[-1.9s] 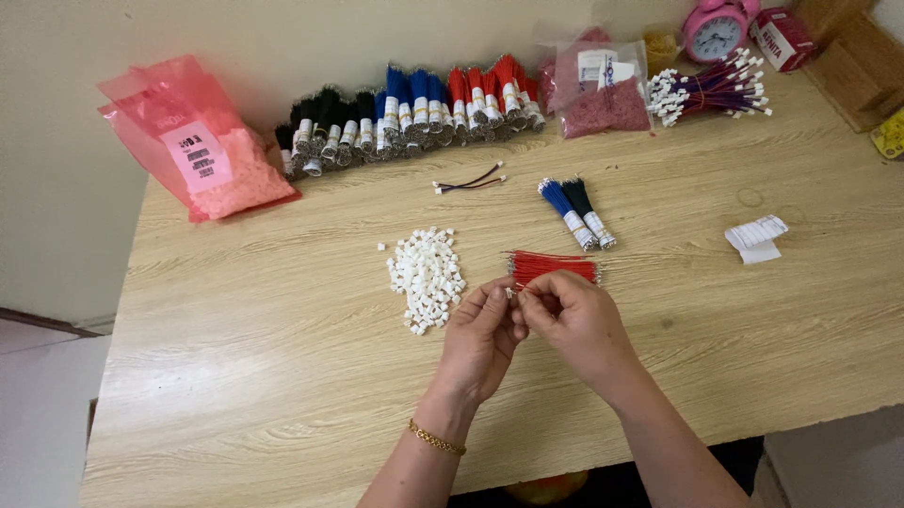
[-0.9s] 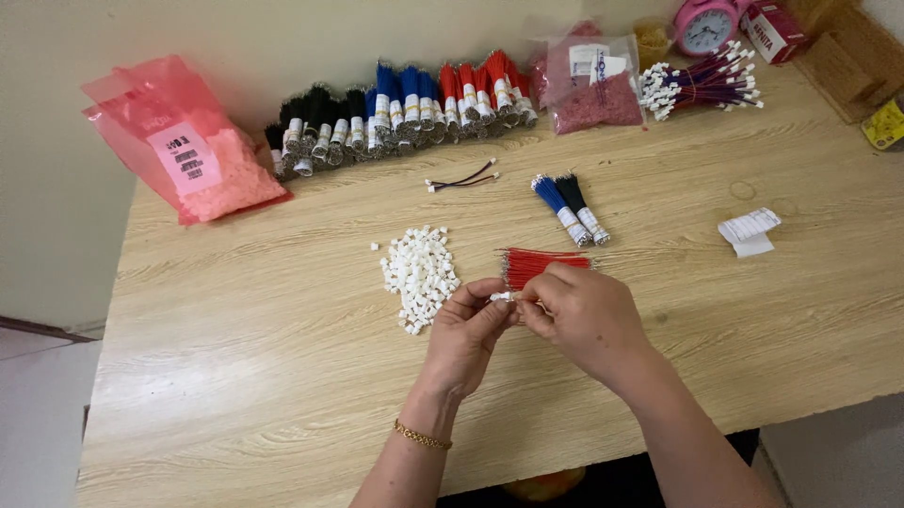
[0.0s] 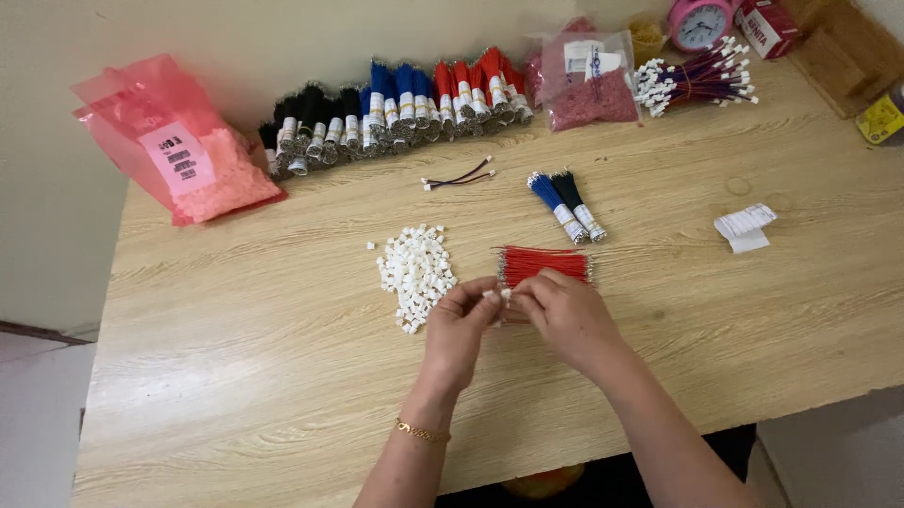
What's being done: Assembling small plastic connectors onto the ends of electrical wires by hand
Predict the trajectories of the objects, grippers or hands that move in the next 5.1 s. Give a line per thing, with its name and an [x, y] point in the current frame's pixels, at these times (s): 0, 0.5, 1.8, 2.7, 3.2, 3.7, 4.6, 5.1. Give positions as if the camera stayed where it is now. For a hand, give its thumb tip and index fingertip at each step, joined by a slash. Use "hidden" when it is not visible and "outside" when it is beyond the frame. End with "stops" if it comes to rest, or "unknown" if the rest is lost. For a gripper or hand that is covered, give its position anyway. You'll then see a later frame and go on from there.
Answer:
red wire: hidden hidden [524, 296] [527, 298] [514, 297] [541, 311] hidden hidden
small bunch of red wires: hidden hidden hidden hidden hidden hidden [531, 231] [520, 252]
left hand: [499, 300]/[497, 282] [480, 289]/[486, 278] [485, 289]/[495, 282] [491, 291]/[499, 284] [494, 293]/[500, 285] [509, 308]/[508, 304] [530, 292]/[524, 282] [489, 247]/[483, 223]
right hand: [520, 299]/[519, 296] [528, 287]/[521, 275] [517, 295]/[518, 295] [519, 297]/[524, 305] [511, 302]/[519, 305] [540, 266]/[541, 252] [543, 229]/[538, 224] [528, 269]/[521, 261]

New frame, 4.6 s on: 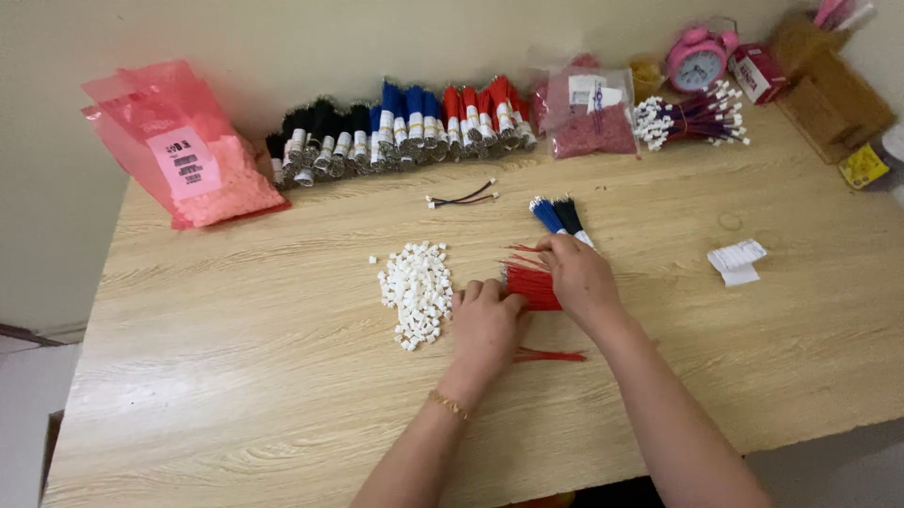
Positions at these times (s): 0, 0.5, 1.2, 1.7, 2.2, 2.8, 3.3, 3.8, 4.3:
small white plastic connector: [371, 258] [371, 258] [445, 280] [509, 300] stops
small bunch of red wires: [531, 254] [521, 275] [523, 286] [537, 300] [540, 306] [547, 306] [552, 301] [547, 306] [545, 311]
left hand: [528, 314]/[522, 304] [496, 269]/[489, 244] [377, 266]/[373, 259] [506, 305]/[510, 297] [502, 301]/[505, 297] [500, 303]/[507, 294] [506, 305]/[511, 301] [496, 301]/[503, 293] [497, 303]/[507, 295]
right hand: [543, 253]/[539, 248] [529, 291]/[523, 284] [522, 295]/[522, 283] [519, 304]/[517, 299] [517, 312]/[517, 306] [523, 308]/[527, 302] [525, 303]/[525, 301] [522, 311]/[526, 308] [529, 314]/[533, 307]

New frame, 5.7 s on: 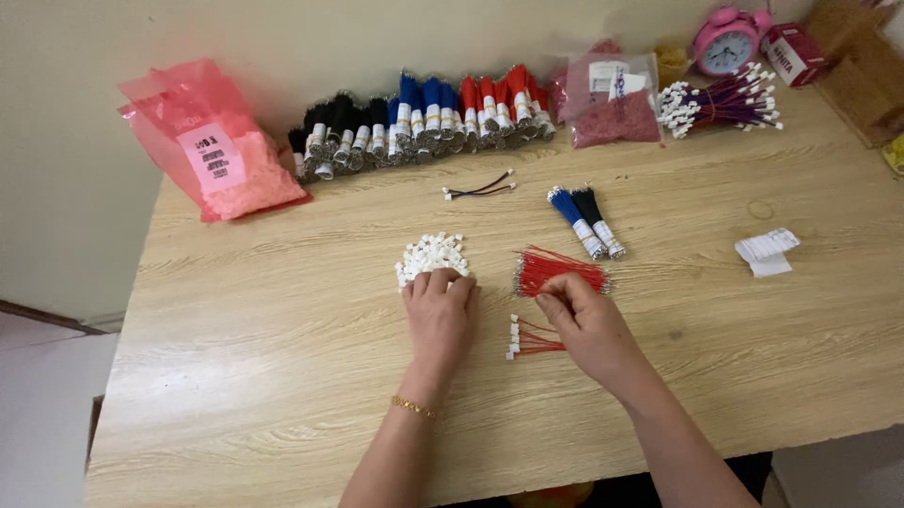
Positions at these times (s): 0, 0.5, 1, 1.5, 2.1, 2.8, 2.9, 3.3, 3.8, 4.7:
left hand: [474, 288]/[473, 286] [523, 296]/[525, 286] [509, 290]/[521, 283] [509, 288]/[521, 282] [510, 293]/[520, 286] [528, 308]/[537, 303] [510, 303]/[521, 293] [467, 308]/[466, 299] [461, 301]/[458, 302] [524, 298]/[529, 296]
right hand: [543, 297]/[542, 294] [541, 306]/[538, 302] [540, 307]/[543, 300] [541, 304]/[544, 303] [536, 305]/[543, 302] [539, 312]/[540, 313] [538, 314]/[539, 313] [546, 312]/[542, 305] [554, 296]/[560, 289] [538, 302]/[540, 304]

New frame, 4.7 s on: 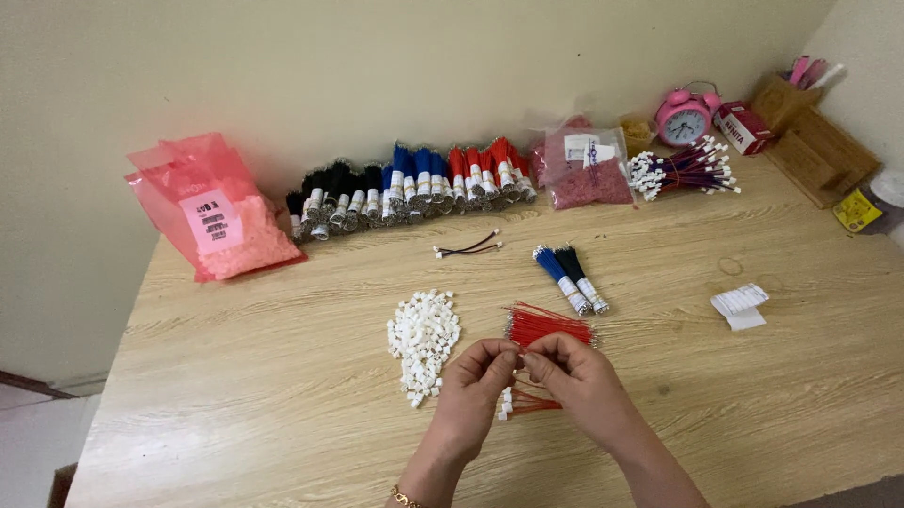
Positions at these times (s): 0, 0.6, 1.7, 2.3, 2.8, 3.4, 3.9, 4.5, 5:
small bunch of red wires: [551, 361] [544, 362] [537, 373] [539, 376] [535, 378] [533, 363] [548, 366] [543, 369] [541, 374]
left hand: [513, 355]/[518, 353] [494, 348]/[501, 347] [498, 356]/[512, 359] [440, 342]/[444, 331] [517, 380]/[520, 374] [452, 359]/[444, 348] [472, 355]/[467, 350] [496, 364]/[500, 348] [501, 367]/[504, 352]
right hand: [527, 359]/[529, 361] [521, 361]/[519, 360] [517, 372]/[524, 370] [525, 378]/[527, 375] [522, 378]/[528, 378] [537, 364]/[533, 356] [542, 367]/[540, 364] [526, 364]/[523, 361] [526, 373]/[529, 373]

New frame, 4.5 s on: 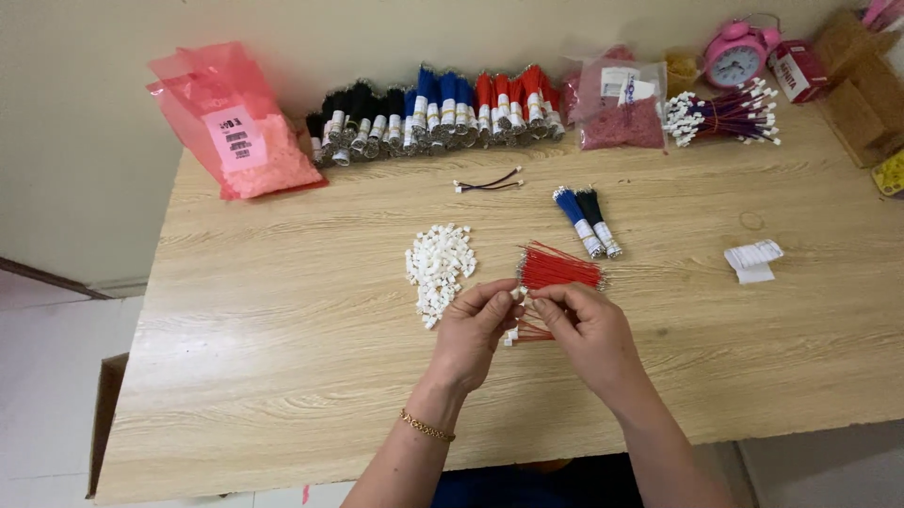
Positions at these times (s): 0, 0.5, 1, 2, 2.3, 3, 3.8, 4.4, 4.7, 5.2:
small white plastic connector: [517, 294] [521, 298] [528, 308] [508, 324] [508, 324] hidden hidden hidden hidden hidden
small white plastic connector: hidden hidden hidden hidden hidden hidden hidden [502, 305] [510, 304] [509, 285]
small bunch of red wires: hidden hidden hidden hidden hidden [550, 257] [538, 307] [529, 304] [535, 302] [548, 286]
left hand: [508, 296]/[513, 282] [513, 300]/[518, 286] [526, 311]/[530, 299] [452, 314]/[454, 311] [453, 317]/[454, 316] [505, 293]/[497, 268] [449, 324]/[447, 313] [500, 312]/[500, 300] [507, 307]/[509, 301] [502, 287]/[510, 275]
right hand: [538, 298]/[535, 295] [538, 306]/[541, 307] [536, 318]/[542, 318] [545, 300]/[549, 285] [544, 297]/[551, 293] [563, 275]/[555, 268] [530, 311]/[525, 304] [513, 314]/[511, 305] [518, 313]/[518, 301] [530, 294]/[528, 286]

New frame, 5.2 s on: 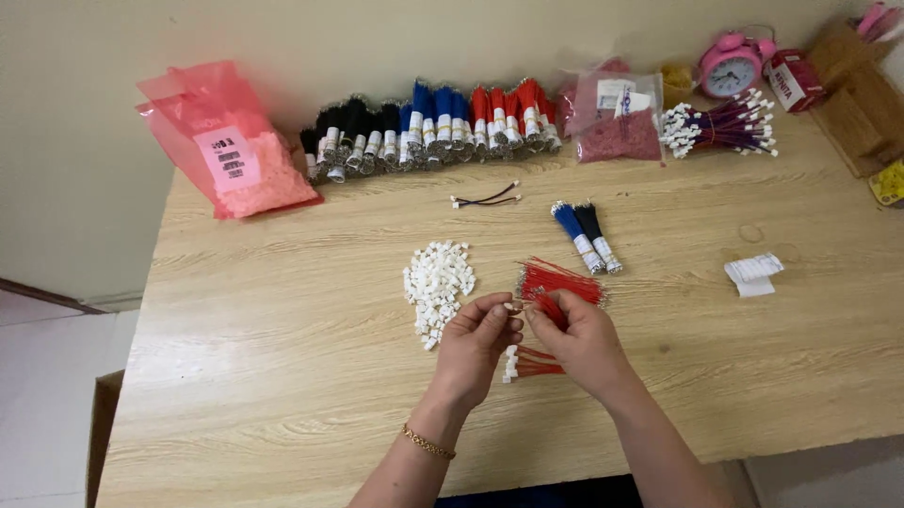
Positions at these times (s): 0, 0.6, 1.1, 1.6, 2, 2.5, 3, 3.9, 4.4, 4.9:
small white plastic connector: [508, 306] [508, 307] [509, 315] [517, 331] [512, 338] hidden hidden hidden hidden hidden
small bunch of red wires: [548, 308] [544, 310] [537, 316] [536, 333] [542, 324] [526, 326] [533, 328] [551, 326] [550, 333] [548, 339]
left hand: [502, 308]/[510, 296] [501, 311]/[507, 298] [500, 320]/[504, 309] [487, 336]/[492, 315] [465, 318]/[464, 309] [476, 332]/[477, 330] [509, 331]/[512, 322] [507, 324]/[516, 314] stops
right hand: [530, 316]/[528, 307] [523, 316]/[522, 310] [521, 317]/[529, 311] [522, 334]/[532, 333] [536, 329]/[535, 324] [521, 332]/[522, 330] [527, 329]/[523, 327] [529, 332]/[530, 330] [526, 335]/[534, 336] [530, 343]/[537, 347]

